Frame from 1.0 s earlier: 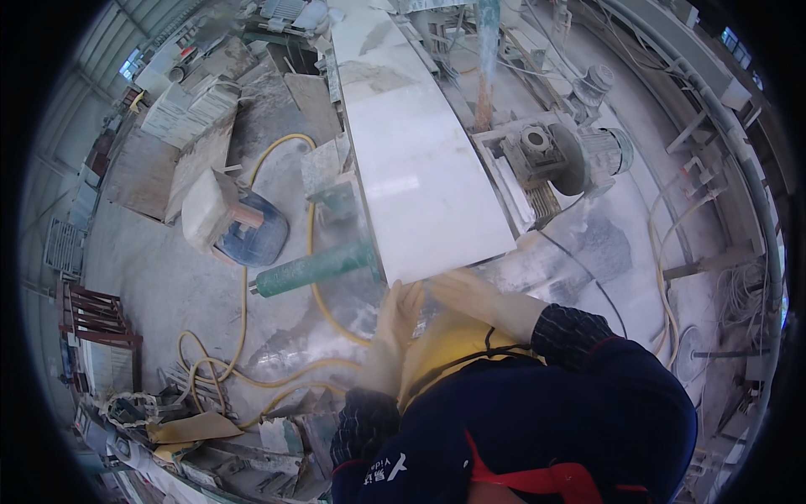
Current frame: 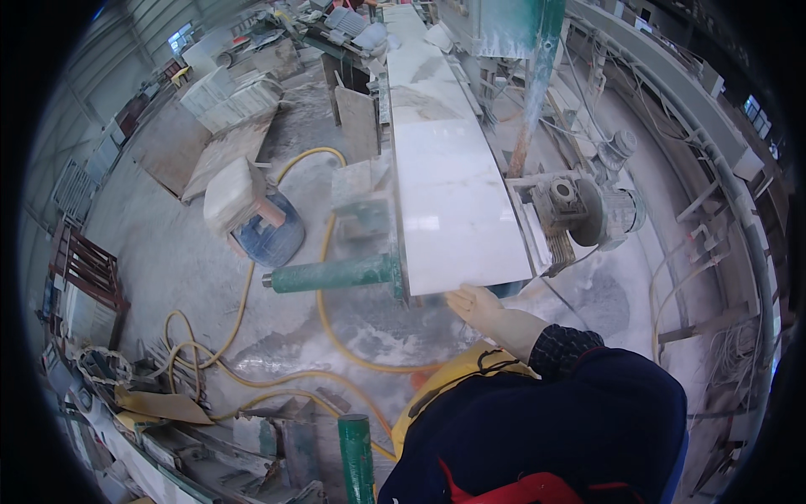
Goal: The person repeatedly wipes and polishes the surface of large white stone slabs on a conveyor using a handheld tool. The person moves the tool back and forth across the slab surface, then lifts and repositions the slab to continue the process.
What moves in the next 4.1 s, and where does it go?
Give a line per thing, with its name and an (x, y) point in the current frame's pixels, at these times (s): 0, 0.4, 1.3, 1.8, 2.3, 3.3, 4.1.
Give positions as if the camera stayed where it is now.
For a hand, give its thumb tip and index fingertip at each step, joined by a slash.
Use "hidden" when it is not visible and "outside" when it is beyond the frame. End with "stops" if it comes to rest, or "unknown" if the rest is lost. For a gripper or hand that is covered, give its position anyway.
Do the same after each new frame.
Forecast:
white polished stone slab: (455, 205) (455, 202) (449, 197) (440, 194) stops
right hand: (461, 287)/(453, 288) (460, 284)/(453, 283) (465, 271)/(453, 275) (459, 326)/(454, 327) (461, 327)/(459, 327) (460, 336)/(456, 335) (469, 339)/(465, 336)

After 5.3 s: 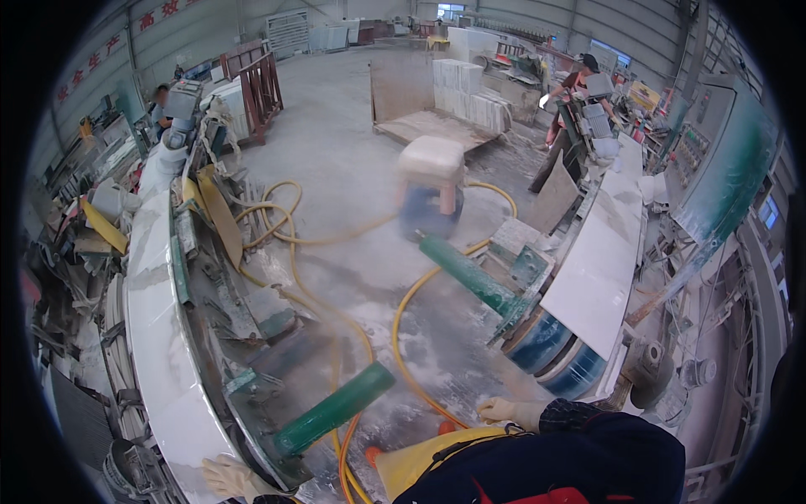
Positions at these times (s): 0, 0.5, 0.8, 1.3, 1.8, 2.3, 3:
left hand: (216, 461)/(203, 464) (217, 468)/(203, 463) (207, 457)/(192, 452) (213, 473)/(200, 471) (214, 477)/(202, 475) (216, 479)/(202, 478) (219, 487)/(206, 484)
right hand: (478, 414)/(475, 413) (406, 428)/(401, 424) (401, 439)/(398, 432) (401, 431)/(399, 426) (402, 424)/(398, 419) stops

